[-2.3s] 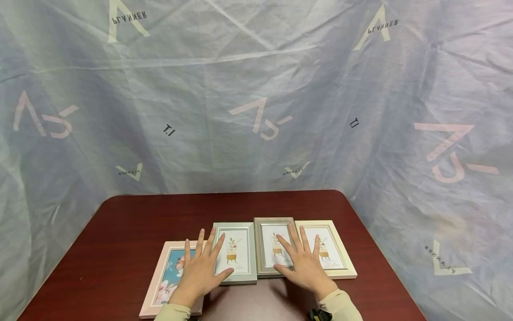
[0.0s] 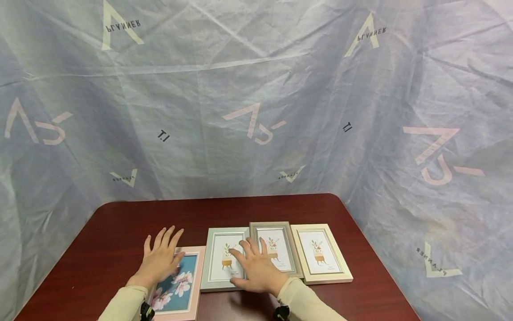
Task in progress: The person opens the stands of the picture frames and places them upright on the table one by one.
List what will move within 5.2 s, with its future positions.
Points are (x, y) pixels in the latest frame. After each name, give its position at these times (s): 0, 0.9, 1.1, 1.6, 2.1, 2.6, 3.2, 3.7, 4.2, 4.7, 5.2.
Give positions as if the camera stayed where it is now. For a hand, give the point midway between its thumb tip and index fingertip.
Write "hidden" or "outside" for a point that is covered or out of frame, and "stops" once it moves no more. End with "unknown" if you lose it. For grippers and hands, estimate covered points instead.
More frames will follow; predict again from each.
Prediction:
pink picture frame with blue floral photo: (175, 282) (175, 282) (175, 282) (173, 282) (172, 281) (171, 277) (171, 273) (172, 269) (174, 263) (177, 261) (179, 257)
left hand: (183, 242) (180, 249) (179, 251) (179, 253) (177, 249) (172, 243) (170, 238) (170, 233) (176, 228) (181, 226) (184, 221)
right hand: (230, 265) (213, 284) (213, 287) (214, 288) (218, 279) (232, 266) (250, 249) (263, 242) (274, 237) (285, 234) (285, 234)

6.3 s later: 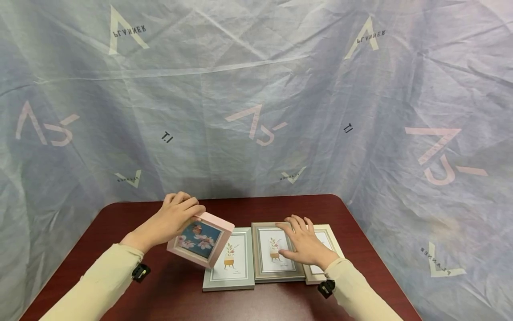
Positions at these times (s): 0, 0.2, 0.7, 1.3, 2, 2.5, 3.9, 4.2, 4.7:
pink picture frame with blue floral photo: (198, 238) (201, 233) (206, 229) (216, 232) (231, 238) (236, 240) (243, 244) stops
left hand: (202, 218) (203, 217) (200, 219) (209, 226) (217, 230) (221, 232) (228, 235) stops
right hand: (278, 238) (279, 238) (282, 238) (287, 235) (290, 231) (285, 229) (249, 225) stops

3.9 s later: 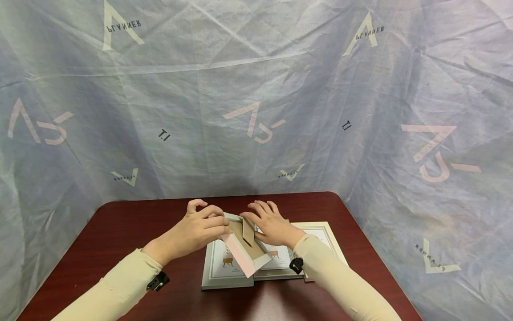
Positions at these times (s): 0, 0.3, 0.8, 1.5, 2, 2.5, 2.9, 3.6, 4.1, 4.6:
pink picture frame with blue floral photo: (242, 243) (242, 244) (241, 243) (239, 245) (240, 245) (239, 246) (240, 247) (236, 245) (234, 245) (230, 242)
right hand: (248, 224) (248, 224) (249, 223) (255, 219) (257, 220) (255, 222) (256, 222) (275, 221) (290, 225) (290, 225)

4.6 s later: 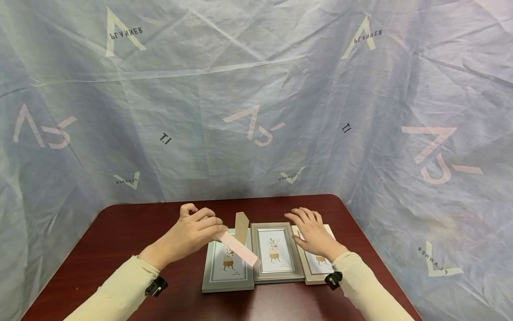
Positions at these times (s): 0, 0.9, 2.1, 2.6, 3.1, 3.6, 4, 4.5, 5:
pink picture frame with blue floral photo: (230, 243) (221, 243) (217, 244) (211, 243) (188, 241) (159, 249) (143, 263) (126, 284) (125, 291)
left hand: (224, 233) (217, 221) (211, 216) (203, 216) (178, 214) (143, 223) (122, 240) (102, 266) (102, 274)
right hand: (290, 226) (280, 232) (253, 248) (239, 247) (218, 242) (192, 246) (177, 255) (162, 271) (160, 277)

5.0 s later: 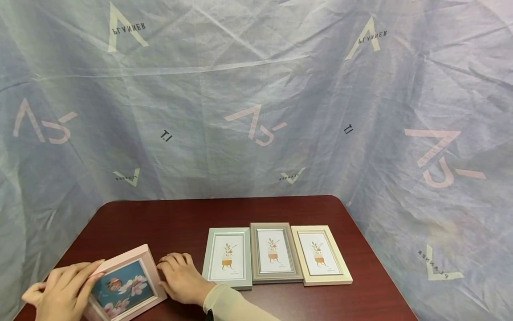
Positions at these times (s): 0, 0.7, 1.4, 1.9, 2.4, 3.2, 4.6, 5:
left hand: (100, 271) (102, 261) (100, 259) (99, 258) (100, 251) (139, 241) (216, 234) (225, 242)
right hand: (158, 275) (158, 272) (159, 272) (159, 273) (163, 266) (200, 250) (261, 243) (269, 247)

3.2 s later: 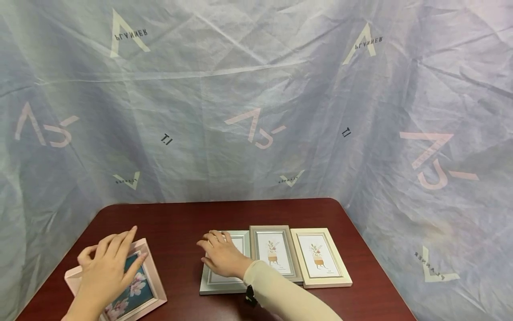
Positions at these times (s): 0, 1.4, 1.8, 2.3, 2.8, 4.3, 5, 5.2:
left hand: (140, 243) (216, 237) (224, 244) (228, 246) (228, 238) (226, 234) stops
right hand: (200, 252) (261, 246) (269, 249) (271, 250) (266, 243) (260, 236) stops

